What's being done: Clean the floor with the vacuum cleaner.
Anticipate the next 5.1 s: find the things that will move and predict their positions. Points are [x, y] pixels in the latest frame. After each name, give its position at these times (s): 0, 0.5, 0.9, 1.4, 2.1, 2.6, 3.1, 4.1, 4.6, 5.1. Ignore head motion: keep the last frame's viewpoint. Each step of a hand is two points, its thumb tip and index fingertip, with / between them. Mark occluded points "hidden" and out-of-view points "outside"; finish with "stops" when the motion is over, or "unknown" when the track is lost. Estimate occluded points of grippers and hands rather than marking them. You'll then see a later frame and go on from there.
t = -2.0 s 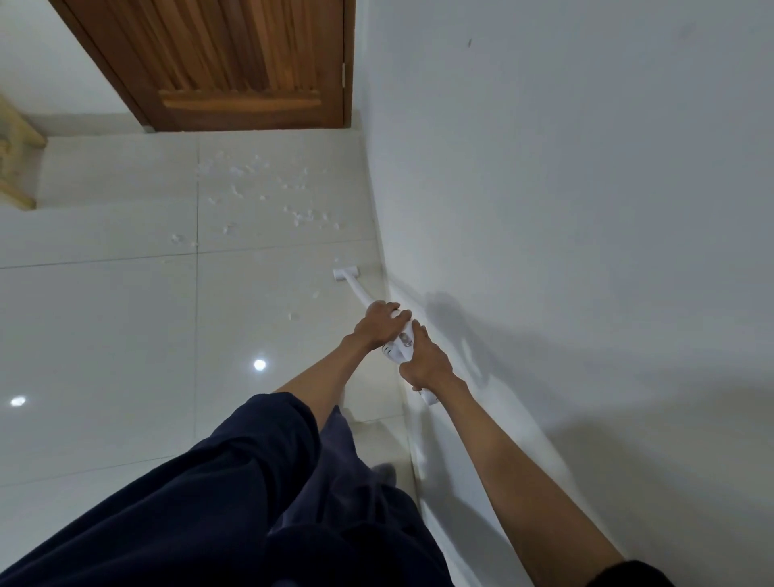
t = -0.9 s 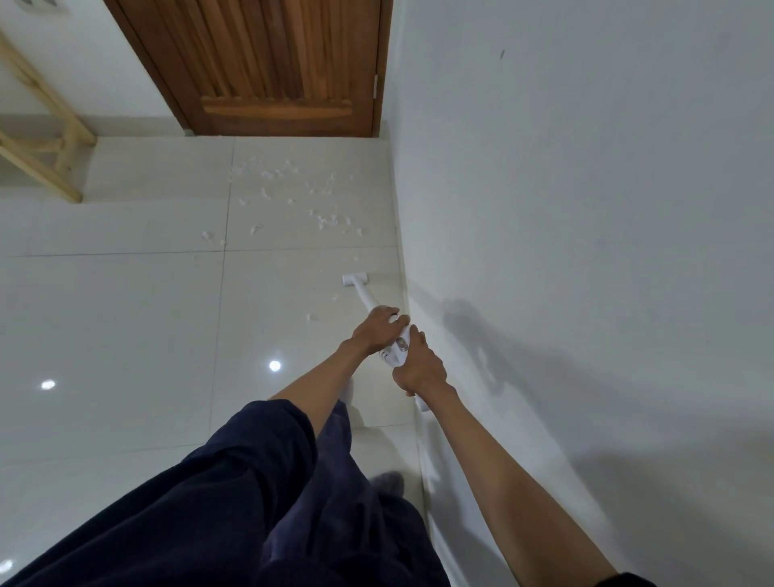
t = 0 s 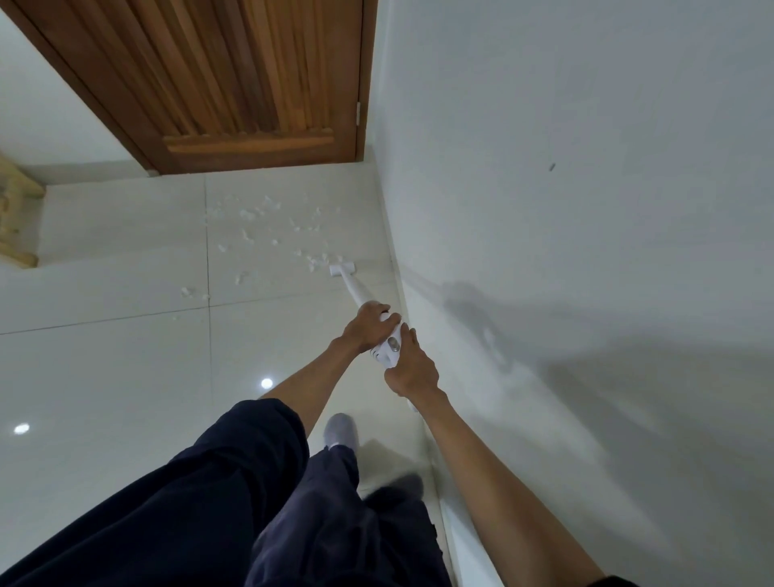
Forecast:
white stick vacuum cleaner: [387, 344] [384, 308] [386, 283] [384, 246] [356, 169] [354, 150] [364, 168] [367, 157] [359, 143] [368, 129]
left hand: [396, 317]/[383, 330] [393, 285]/[382, 298] [394, 256]/[388, 267] [390, 226]/[387, 230] [366, 153]/[364, 163] [364, 126]/[357, 145] [373, 150]/[366, 168] [379, 142]/[370, 157] [363, 128]/[362, 144] [376, 113]/[370, 129]
right hand: [392, 368]/[406, 325] [387, 328]/[404, 289] [391, 299]/[404, 261] [388, 262]/[404, 231] [356, 174]/[368, 152] [354, 152]/[363, 132] [366, 168]/[375, 148] [366, 160]/[376, 140] [367, 152]/[371, 120] [373, 135]/[381, 110]

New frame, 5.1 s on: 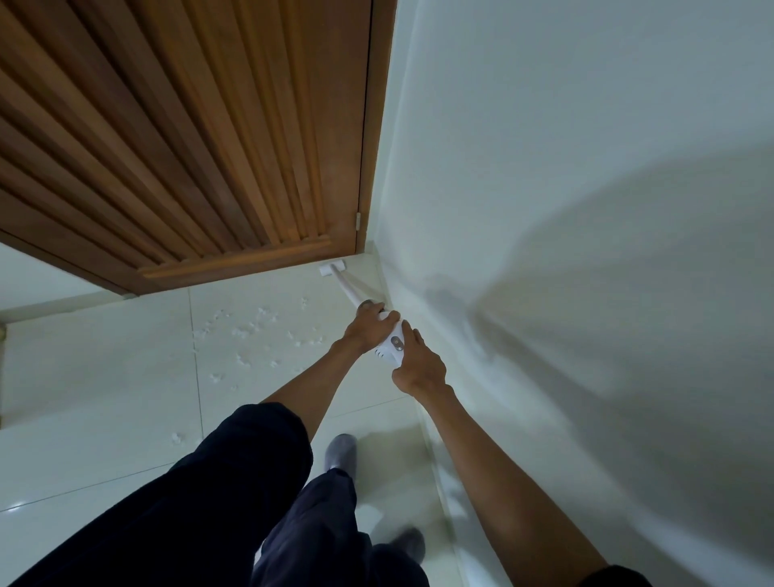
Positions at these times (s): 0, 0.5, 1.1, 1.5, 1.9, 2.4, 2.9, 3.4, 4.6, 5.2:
white stick vacuum cleaner: [389, 341] [379, 348] [352, 357] [337, 375] [343, 420] [346, 479] [348, 540] outside outside outside
left hand: [397, 314]/[389, 322] [389, 322]/[383, 323] [363, 328]/[360, 332] [346, 343]/[344, 345] [350, 384]/[347, 378] [356, 440]/[350, 419] [356, 500]/[350, 485] [359, 552]/[347, 567] outside outside
right hand: [401, 370]/[405, 324] [381, 377]/[392, 333] [356, 388]/[362, 340] [339, 406]/[348, 357] [347, 465]/[359, 402] [355, 538]/[360, 467] outside/[360, 529] outside outside outside

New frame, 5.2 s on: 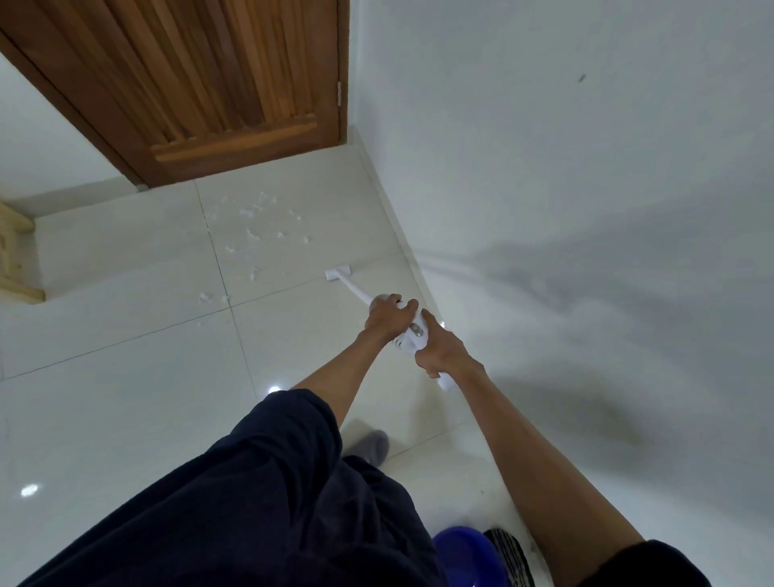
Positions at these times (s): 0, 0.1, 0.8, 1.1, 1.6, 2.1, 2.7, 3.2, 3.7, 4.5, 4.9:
white stick vacuum cleaner: [411, 332] [419, 336] [382, 364] [359, 374] [290, 418] [207, 429] [136, 414] [114, 401] [46, 396] outside outside
left hand: [415, 302]/[405, 311] [422, 307]/[413, 315] [401, 338]/[395, 336] [383, 351]/[379, 344] [326, 402]/[331, 390] [245, 421]/[262, 403] [173, 413]/[199, 405] [147, 399]/[187, 391] [92, 392]/[125, 382] outside outside
right hand: [428, 359]/[421, 316] [438, 367]/[431, 318] [378, 394]/[406, 347] [344, 406]/[380, 361] [258, 444]/[309, 414] [155, 455]/[218, 437] [71, 429]/[145, 421] [49, 413]/[122, 405] outside/[49, 396] outside outside

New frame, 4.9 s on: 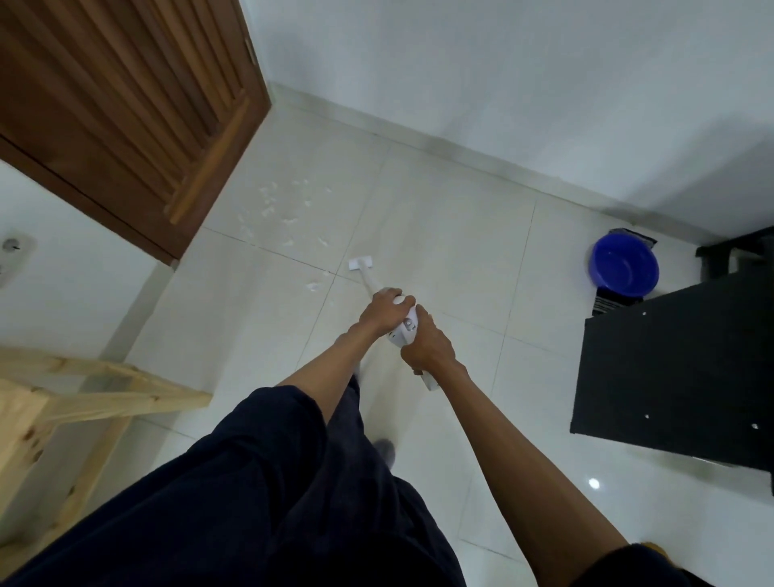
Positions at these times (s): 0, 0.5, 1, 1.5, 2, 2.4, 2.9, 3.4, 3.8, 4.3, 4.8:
white stick vacuum cleaner: [403, 328] [388, 225] [383, 164] [434, 166] [437, 145] [407, 105] [383, 86] [414, 103] [407, 95] [370, 79] [356, 81]
left hand: [412, 300]/[405, 299] [395, 204]/[388, 211] [389, 141]/[382, 156] [433, 142]/[421, 160] [432, 124]/[420, 141] [400, 85]/[392, 110] [377, 67]/[368, 91] [408, 89]/[394, 102] [405, 77]/[386, 96] [366, 62]/[358, 82] [349, 62]/[343, 79]
right hand: [406, 349]/[411, 317] [392, 234]/[398, 204] [388, 165]/[395, 140] [453, 169]/[442, 140] [459, 145]/[441, 120] [426, 99]/[407, 80] [402, 78]/[383, 59] [436, 100]/[417, 81] [426, 89]/[411, 75] [388, 75]/[371, 59] [374, 81]/[357, 61]

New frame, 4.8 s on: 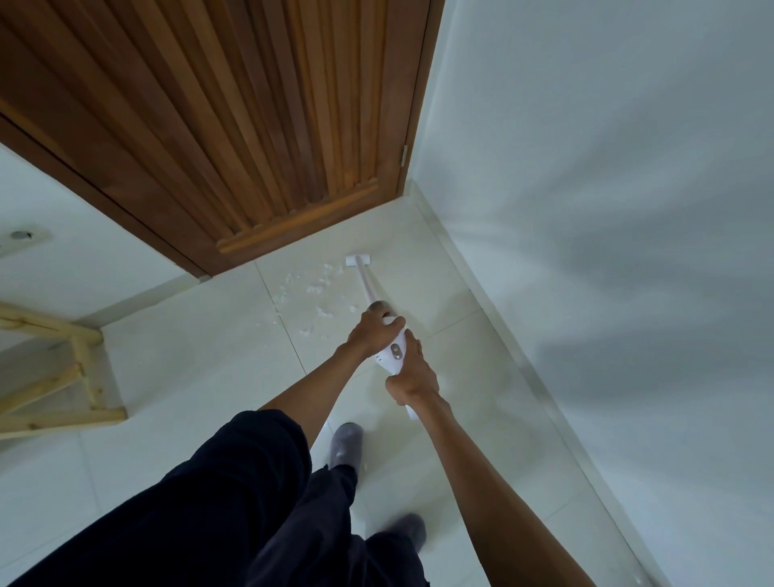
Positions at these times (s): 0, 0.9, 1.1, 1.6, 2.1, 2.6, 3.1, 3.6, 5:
white stick vacuum cleaner: [391, 350] [420, 445] [424, 459] [413, 433] [375, 355] [352, 332] [351, 335] [341, 304] [364, 462]
left hand: [402, 322]/[395, 319] [429, 408]/[418, 396] [431, 419]/[419, 402] [416, 395]/[407, 382] [383, 322]/[381, 322] [362, 300]/[360, 300] [363, 302]/[359, 304] [351, 277]/[348, 279] [372, 423]/[366, 410]
right hand: [395, 383]/[405, 333] [436, 489]/[437, 426] [442, 505]/[444, 436] [431, 477]/[433, 412] [388, 386]/[391, 340] [358, 360]/[367, 316] [359, 359]/[367, 318] [345, 324]/[353, 287] [377, 512]/[378, 450]

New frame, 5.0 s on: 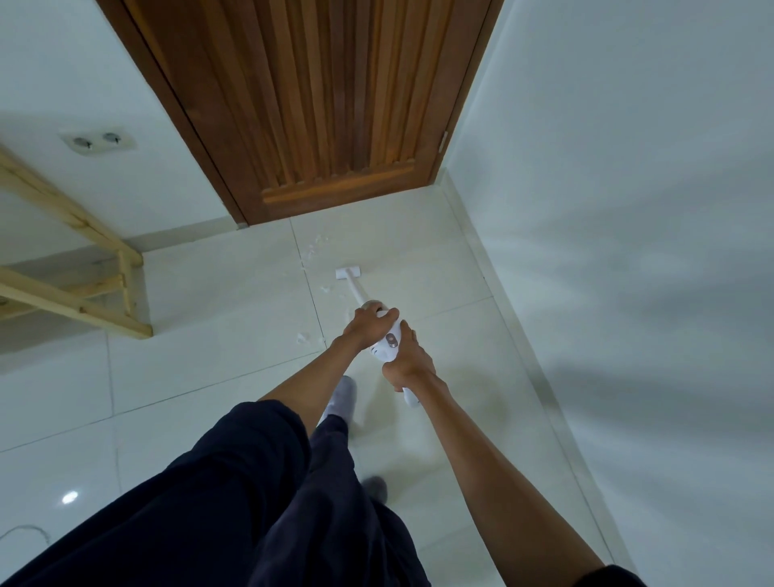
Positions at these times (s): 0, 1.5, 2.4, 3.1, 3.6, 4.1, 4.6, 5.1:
white stick vacuum cleaner: [386, 341] [338, 254] [322, 244] [322, 297] [324, 351] [303, 325] [278, 279] [286, 322]
left hand: [397, 312]/[389, 312] [349, 231]/[345, 236] [332, 215]/[331, 223] [329, 267]/[327, 272] [329, 317]/[327, 318] [307, 296]/[304, 295] [283, 250]/[285, 256] [291, 288]/[288, 290]
right hand: [395, 370]/[400, 328] [340, 266]/[352, 236] [323, 255]/[333, 224] [326, 320]/[334, 281] [329, 379]/[337, 334] [303, 351]/[311, 308] [278, 299]/[290, 262] [289, 347]/[300, 297]

